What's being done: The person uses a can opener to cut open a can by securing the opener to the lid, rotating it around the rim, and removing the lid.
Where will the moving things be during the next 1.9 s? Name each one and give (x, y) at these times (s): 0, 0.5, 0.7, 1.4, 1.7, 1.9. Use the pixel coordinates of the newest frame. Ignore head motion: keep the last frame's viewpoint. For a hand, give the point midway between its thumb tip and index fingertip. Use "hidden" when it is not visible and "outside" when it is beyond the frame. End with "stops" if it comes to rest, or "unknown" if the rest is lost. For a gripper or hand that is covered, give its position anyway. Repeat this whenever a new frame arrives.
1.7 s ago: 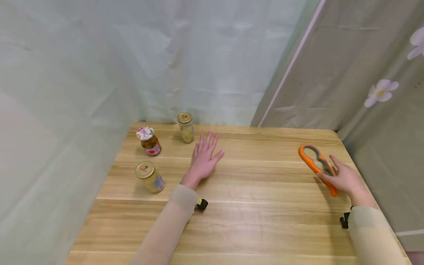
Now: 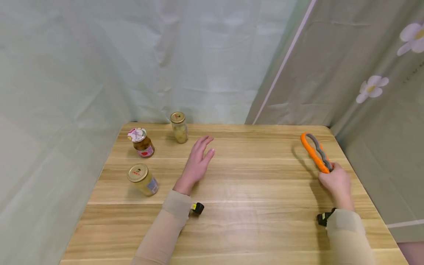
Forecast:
orange and gray jar opener: (317, 155) (315, 133) (310, 129) (279, 136) stops
left hand: (206, 143) (205, 142) (206, 142) (196, 140) (177, 134) (170, 132)
right hand: (321, 171) (303, 150) (295, 145) (276, 144) stops

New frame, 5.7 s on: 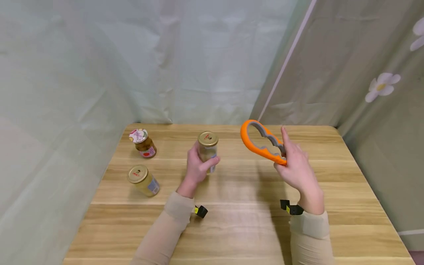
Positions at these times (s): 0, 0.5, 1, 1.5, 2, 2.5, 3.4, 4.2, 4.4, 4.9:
orange and gray jar opener: (264, 143) (254, 143) (239, 154) (235, 158) (235, 167) (234, 163) (233, 162) (233, 164) (233, 165) (234, 169)
small clear glass jar with pale yellow contents: (209, 153) (215, 157) (231, 168) (231, 169) (233, 173) (233, 173) (231, 172) (231, 175) (232, 176) (232, 178)
small gold metal lid: (208, 139) (217, 144) (235, 155) (237, 158) (241, 166) (240, 163) (237, 162) (238, 165) (238, 166) (239, 169)
left hand: (209, 150) (217, 154) (233, 165) (233, 166) (237, 174) (238, 172) (236, 171) (237, 177) (237, 179) (240, 175)
right hand: (274, 146) (265, 145) (251, 151) (246, 154) (244, 159) (245, 160) (241, 162) (242, 163) stops

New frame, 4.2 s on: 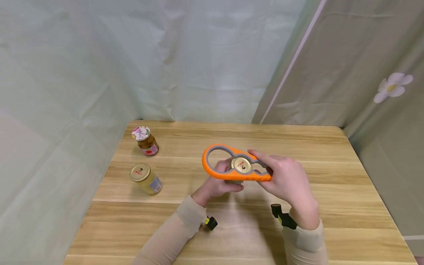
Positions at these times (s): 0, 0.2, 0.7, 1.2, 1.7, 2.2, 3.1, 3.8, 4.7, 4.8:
orange and gray jar opener: (237, 164) (237, 166) (238, 170) (238, 170) (238, 171) (238, 172) (248, 155) (253, 153) (264, 150) (265, 150)
small clear glass jar with pale yellow contents: (235, 175) (235, 177) (236, 179) (236, 180) (236, 180) (236, 181) (232, 173) (233, 162) (227, 149) (228, 147)
small gold metal lid: (242, 166) (242, 167) (243, 170) (243, 171) (242, 172) (243, 173) (252, 157) (256, 155) (267, 152) (268, 152)
left hand: (241, 178) (241, 180) (244, 176) (245, 179) (244, 181) (243, 183) (238, 176) (239, 166) (229, 148) (230, 146)
right hand: (246, 164) (246, 164) (247, 167) (249, 167) (249, 167) (250, 167) (258, 154) (262, 153) (273, 152) (275, 152)

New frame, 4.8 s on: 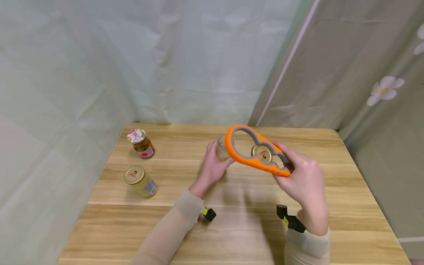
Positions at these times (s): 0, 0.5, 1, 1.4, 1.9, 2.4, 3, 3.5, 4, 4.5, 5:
orange and gray jar opener: (259, 152) (263, 151) (261, 151) (260, 152) (258, 153) (260, 153) (257, 155) (256, 156) (254, 156) (252, 158) (249, 161)
small clear glass jar with pale yellow contents: (223, 149) (229, 143) (240, 139) (244, 139) (242, 139) stops
small gold metal lid: (262, 154) (265, 153) (264, 153) (263, 154) (261, 155) (262, 155) (260, 157) (258, 157) (256, 159) (255, 160) (253, 164)
left hand: (225, 148) (229, 143) (238, 137) (245, 138) (244, 138) (244, 138) (239, 136) (233, 135) (226, 138) (217, 144) (210, 149)
right hand: (268, 154) (272, 154) (271, 154) (270, 154) (269, 155) (270, 156) (270, 163) (267, 163) (266, 165) (265, 166) (264, 167)

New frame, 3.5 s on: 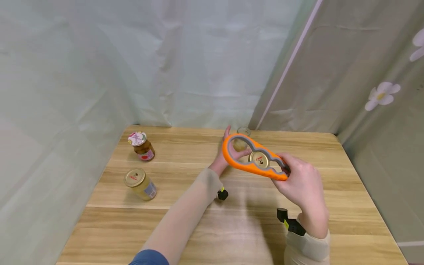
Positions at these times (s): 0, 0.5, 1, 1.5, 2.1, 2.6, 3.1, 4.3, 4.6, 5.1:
orange and gray jar opener: (256, 158) (255, 159) (253, 161) (250, 164) (248, 167) (247, 170) (243, 174) (239, 178) stops
small gold metal lid: (259, 160) (257, 161) (256, 162) (253, 166) (251, 169) (250, 171) (247, 174) (244, 178) stops
left hand: (233, 138) (226, 141) (217, 146) (210, 152) (218, 156) (231, 164) (234, 168) (234, 171) stops
right hand: (267, 166) (267, 167) (266, 169) (264, 170) (262, 171) (260, 172) (257, 172) (253, 174) stops

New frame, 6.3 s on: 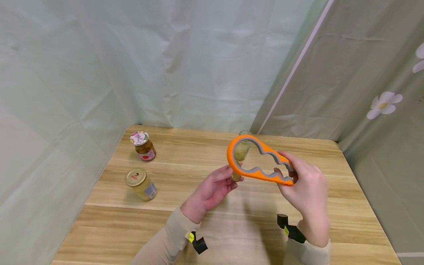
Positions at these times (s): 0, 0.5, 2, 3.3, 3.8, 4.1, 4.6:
orange and gray jar opener: (262, 161) (268, 155) stops
small gold metal lid: (236, 175) (232, 167) (235, 172) (241, 169) stops

